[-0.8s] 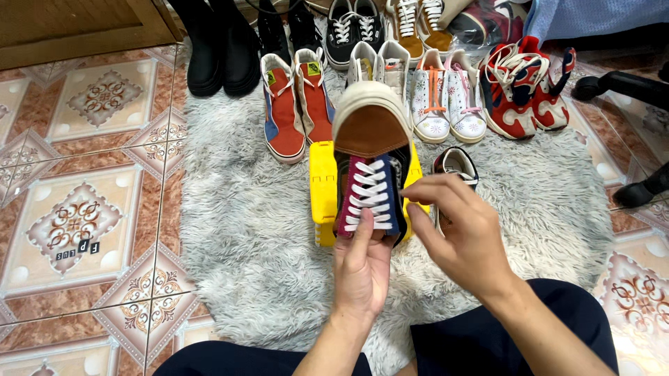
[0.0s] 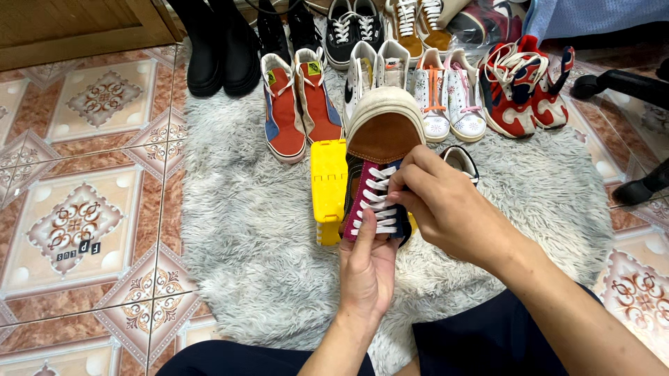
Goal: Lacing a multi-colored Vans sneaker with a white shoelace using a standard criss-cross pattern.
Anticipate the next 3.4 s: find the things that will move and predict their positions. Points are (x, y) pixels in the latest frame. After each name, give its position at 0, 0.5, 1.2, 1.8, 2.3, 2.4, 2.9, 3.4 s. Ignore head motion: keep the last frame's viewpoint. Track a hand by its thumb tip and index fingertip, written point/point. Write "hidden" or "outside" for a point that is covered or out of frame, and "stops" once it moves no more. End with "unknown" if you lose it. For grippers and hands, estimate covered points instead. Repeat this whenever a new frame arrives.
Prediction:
multi-colored Vans sneaker: (379, 167) (358, 164) (391, 188) (412, 209) stops
white shoelace: (375, 198) (358, 192) (387, 212) (408, 226) stops
left hand: (369, 214)/(364, 186) (350, 205)/(348, 181) (380, 218)/(373, 196) (411, 227)/(408, 208) (412, 230)/(414, 215) (409, 228)/(409, 209) (406, 231)/(408, 219) (402, 230)/(402, 218)
right hand: (396, 192)/(398, 195) (387, 221)/(401, 195) (409, 198)/(403, 192) (420, 215)/(426, 220) (423, 211)/(422, 212) (427, 207)/(426, 211) (439, 219)/(442, 221) (446, 222)/(452, 228)

